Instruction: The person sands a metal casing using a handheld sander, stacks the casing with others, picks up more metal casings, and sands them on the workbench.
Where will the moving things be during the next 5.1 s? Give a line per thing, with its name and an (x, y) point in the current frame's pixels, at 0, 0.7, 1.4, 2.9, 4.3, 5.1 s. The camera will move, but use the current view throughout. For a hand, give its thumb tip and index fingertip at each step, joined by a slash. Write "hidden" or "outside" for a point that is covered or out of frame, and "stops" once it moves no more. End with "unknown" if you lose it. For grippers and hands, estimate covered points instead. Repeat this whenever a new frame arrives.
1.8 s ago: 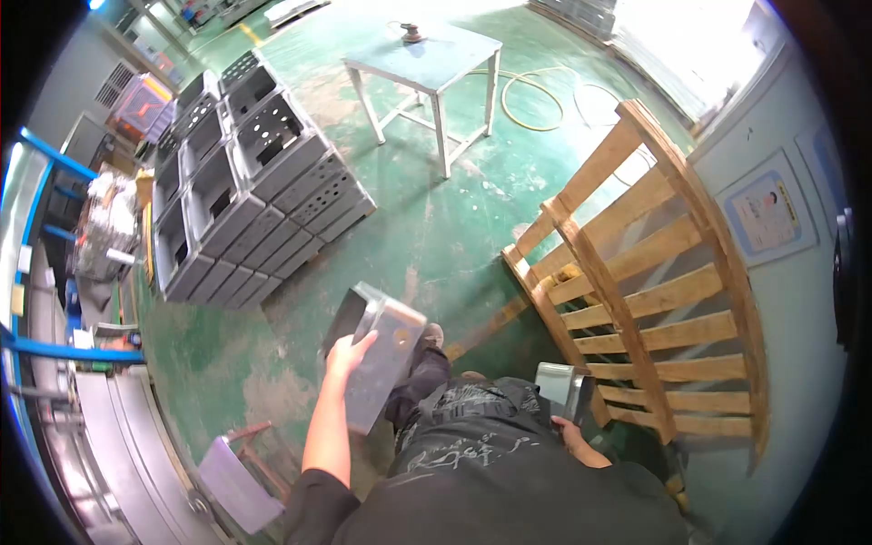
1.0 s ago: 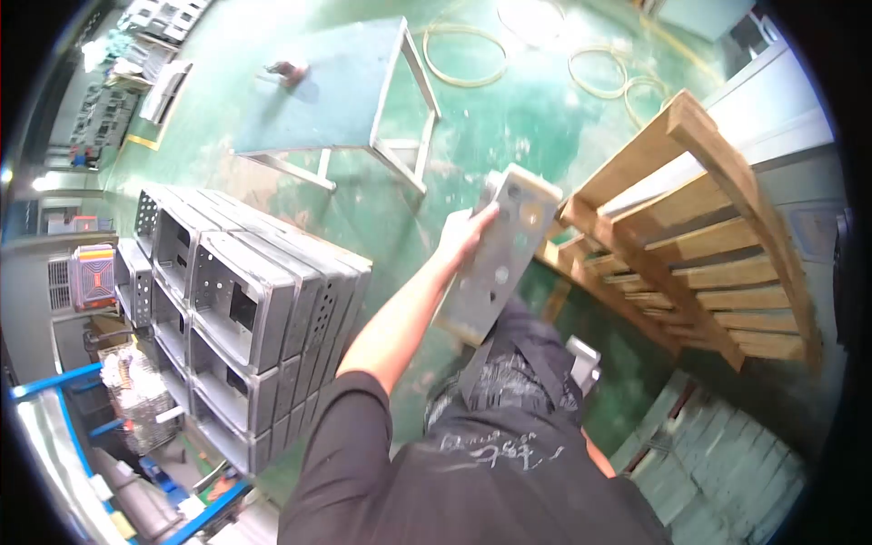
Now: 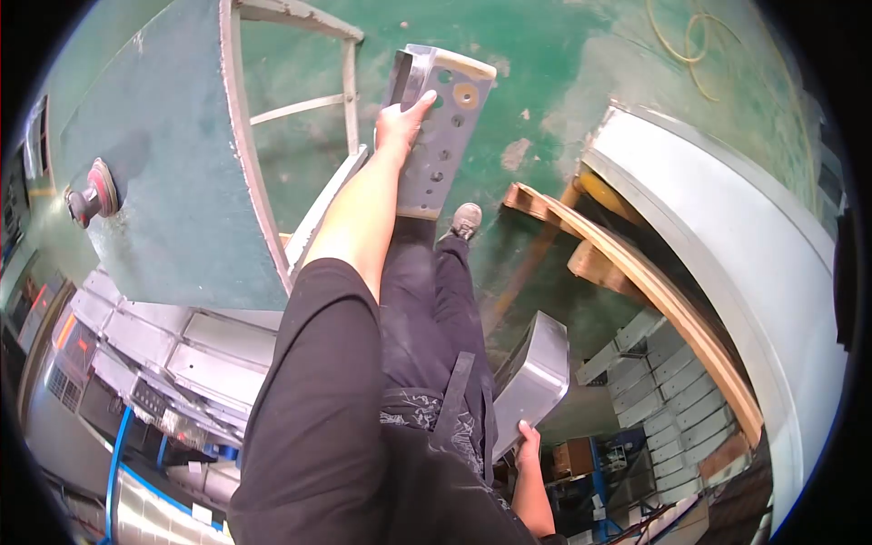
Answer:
gray perforated metal casing: (436, 132) (370, 119) (356, 85) (356, 85) hidden hidden
gray perforated metal casing: (531, 381) (531, 281) (595, 215) hidden hidden hidden
left hand: (430, 97)/(418, 111) (343, 82)/(325, 106) (376, 139)/(354, 101) unknown
right hand: (521, 422)/(517, 418) (539, 338)/(536, 332) (634, 266)/(616, 241) unknown

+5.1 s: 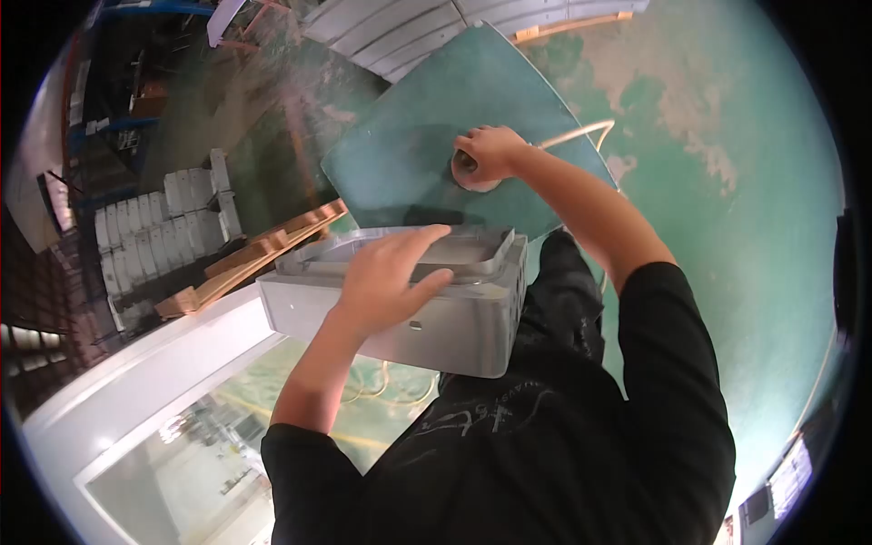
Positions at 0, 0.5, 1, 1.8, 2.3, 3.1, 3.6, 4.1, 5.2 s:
gray perforated metal casing: (402, 307) (460, 265) (443, 226) (426, 238) (411, 239) (435, 223) (465, 213) (460, 220) (369, 251)
red and gray handheld sander: (473, 165) (501, 154) (579, 175) (574, 188) (581, 176) (568, 125) (552, 177) (532, 157) (414, 196)
left hand: (448, 265)/(438, 239) (463, 228)/(427, 242) (471, 123)/(459, 153) (421, 72)/(433, 71) (442, 91)/(435, 91) (434, 113)/(430, 141) (431, 121)/(416, 147) (427, 130)/(413, 154) (274, 223)/(304, 222)
right hand: (467, 180)/(462, 148) (512, 163)/(511, 131) (626, 194)/(600, 116) (527, 220)/(544, 182) (542, 201)/(550, 165) (577, 117)/(569, 94) (586, 157)/(584, 131) (573, 131)/(566, 112) (358, 237)/(340, 203)

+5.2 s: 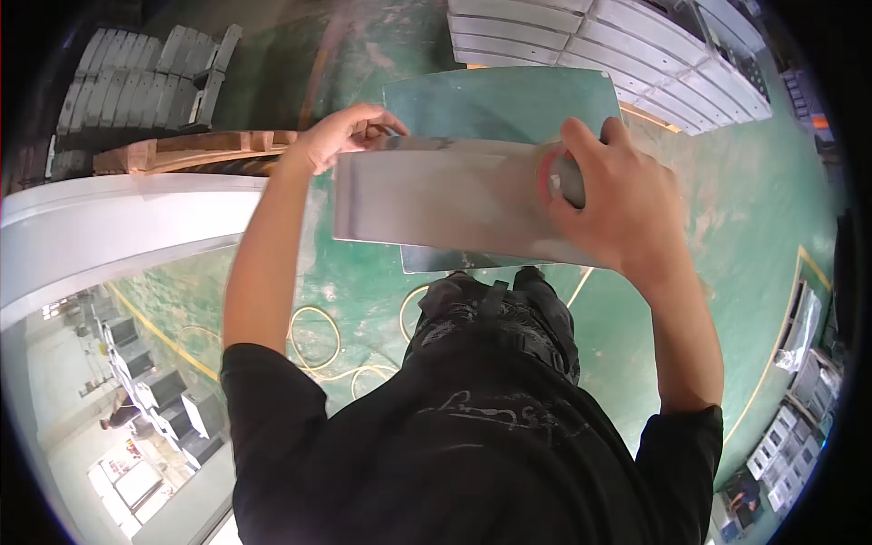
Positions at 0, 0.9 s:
gray perforated metal casing: (470, 199) (556, 211)
red and gray handheld sander: (568, 181) (312, 210)
left hand: (384, 106)/(403, 127) (401, 135)/(412, 140)
right hand: (572, 190)/(579, 151) (317, 214)/(311, 175)

